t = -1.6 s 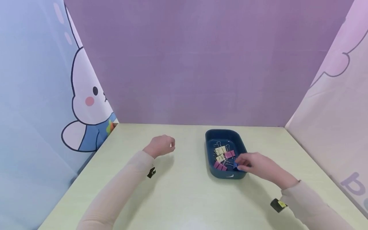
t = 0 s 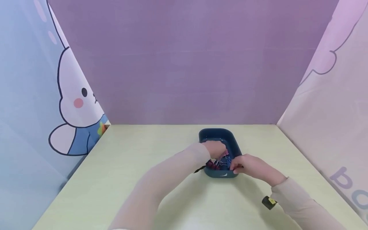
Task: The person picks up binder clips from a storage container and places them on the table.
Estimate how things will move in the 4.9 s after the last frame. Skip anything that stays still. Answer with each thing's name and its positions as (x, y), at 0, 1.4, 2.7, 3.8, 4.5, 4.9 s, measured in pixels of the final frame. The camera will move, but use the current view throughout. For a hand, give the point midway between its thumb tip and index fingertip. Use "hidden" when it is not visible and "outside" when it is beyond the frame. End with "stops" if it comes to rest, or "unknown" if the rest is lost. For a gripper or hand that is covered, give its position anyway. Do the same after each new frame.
pink binder clip: (212, 165) (184, 145) (188, 154) hidden (188, 154) (188, 154)
left hand: (219, 159) (185, 135) (189, 143) (225, 142) (225, 156) (225, 157)

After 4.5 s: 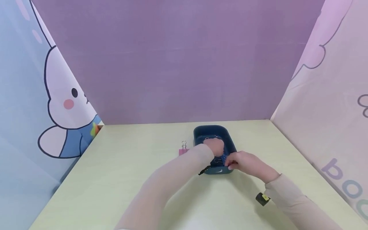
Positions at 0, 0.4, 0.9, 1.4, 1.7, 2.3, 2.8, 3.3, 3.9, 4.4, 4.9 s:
blue binder clip: (225, 157) (223, 159) (207, 131) (172, 136) (170, 146) (172, 153) stops
left hand: (219, 152) (220, 153) (204, 125) (172, 127) (170, 137) (171, 144) (171, 144) (171, 144) (193, 126) (212, 141) (206, 146)

